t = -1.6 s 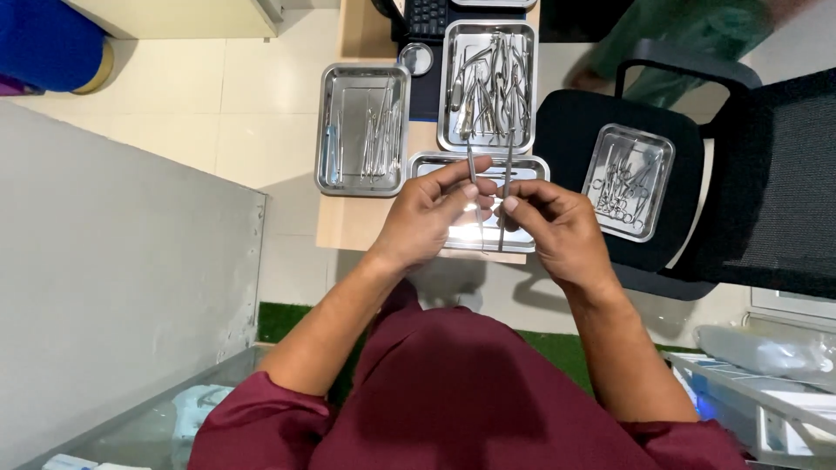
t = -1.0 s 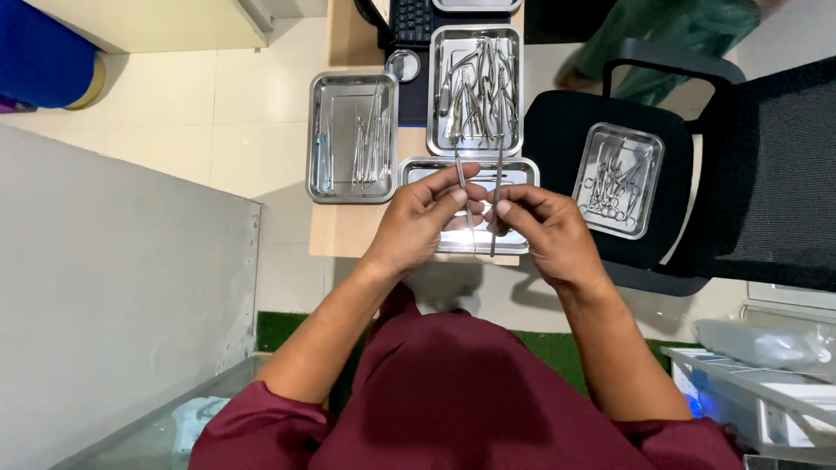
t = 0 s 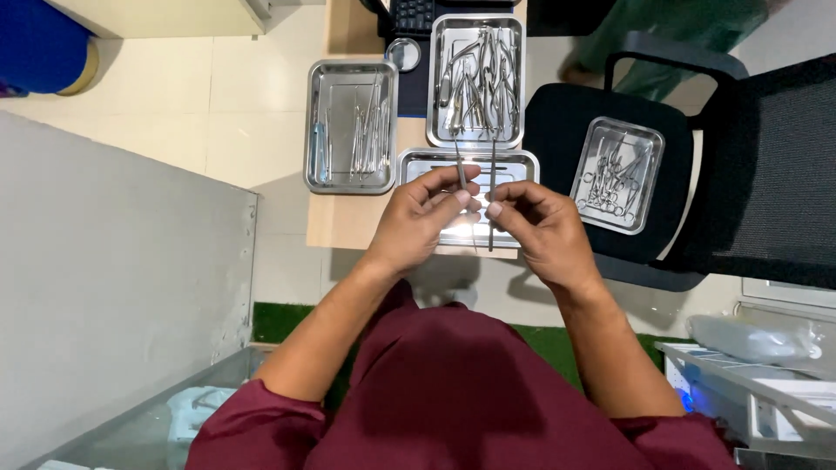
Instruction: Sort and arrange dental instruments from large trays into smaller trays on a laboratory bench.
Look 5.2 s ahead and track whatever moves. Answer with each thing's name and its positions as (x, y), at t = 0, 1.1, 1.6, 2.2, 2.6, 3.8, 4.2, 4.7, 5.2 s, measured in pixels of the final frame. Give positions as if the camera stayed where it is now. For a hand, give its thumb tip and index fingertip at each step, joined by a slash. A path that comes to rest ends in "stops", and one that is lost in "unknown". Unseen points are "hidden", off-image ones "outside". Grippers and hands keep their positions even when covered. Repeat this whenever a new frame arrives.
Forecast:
double-ended hooked steel dental probe: (464, 191) (466, 200) (462, 201) (400, 211) (362, 219) (389, 204) (388, 204) (402, 193) (432, 194)
straight dark steel dental instrument: (492, 195) (476, 193) (472, 194) (465, 207) (462, 196) (461, 200) (457, 199) hidden hidden
left hand: (463, 197)/(474, 173) (466, 201)/(474, 186) (462, 202)/(469, 187) (399, 206)/(401, 189) (362, 216)/(363, 197) (386, 201)/(388, 182) (386, 199)/(389, 181) (394, 187)/(402, 174) (428, 195)/(442, 179)
right hand: (493, 211)/(490, 202) (475, 206)/(476, 197) (471, 207)/(470, 196) (478, 204)/(475, 200) (470, 209)/(469, 210) (472, 209)/(461, 206) (454, 208)/(456, 206) (431, 199)/(434, 201) (449, 227)/(450, 216)

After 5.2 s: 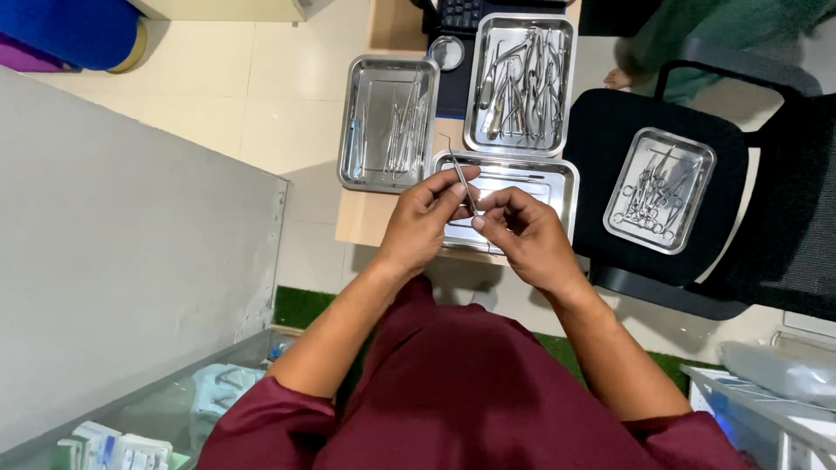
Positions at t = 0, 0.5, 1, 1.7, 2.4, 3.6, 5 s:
double-ended hooked steel dental probe: (465, 187) (507, 201) (519, 208) (498, 217) hidden hidden hidden
slender steel dental instrument: hidden hidden hidden hidden hidden (417, 132) (459, 156)
left hand: (461, 188)/(476, 172) (500, 198)/(514, 188) (436, 207)/(428, 172) (391, 177)/(387, 164) (425, 145)/(423, 144) (414, 148)/(413, 149) (454, 170)/(464, 146)
right hand: (478, 223)/(481, 211) (514, 227)/(518, 218) (515, 210)/(514, 202) (504, 223)/(505, 219) (516, 220)/(523, 215) (506, 216)/(513, 209) (471, 169)/(469, 170)

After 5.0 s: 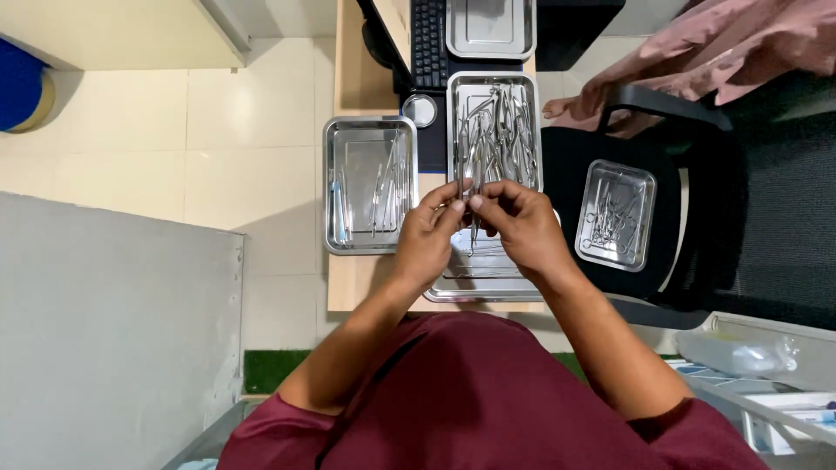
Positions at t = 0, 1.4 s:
slender steel dental instrument: (461, 189) (494, 209)
thin steel dental probe: (474, 209) (502, 193)
left hand: (458, 202)/(465, 180) (497, 211)/(495, 183)
right hand: (475, 201)/(472, 202) (505, 197)/(505, 196)

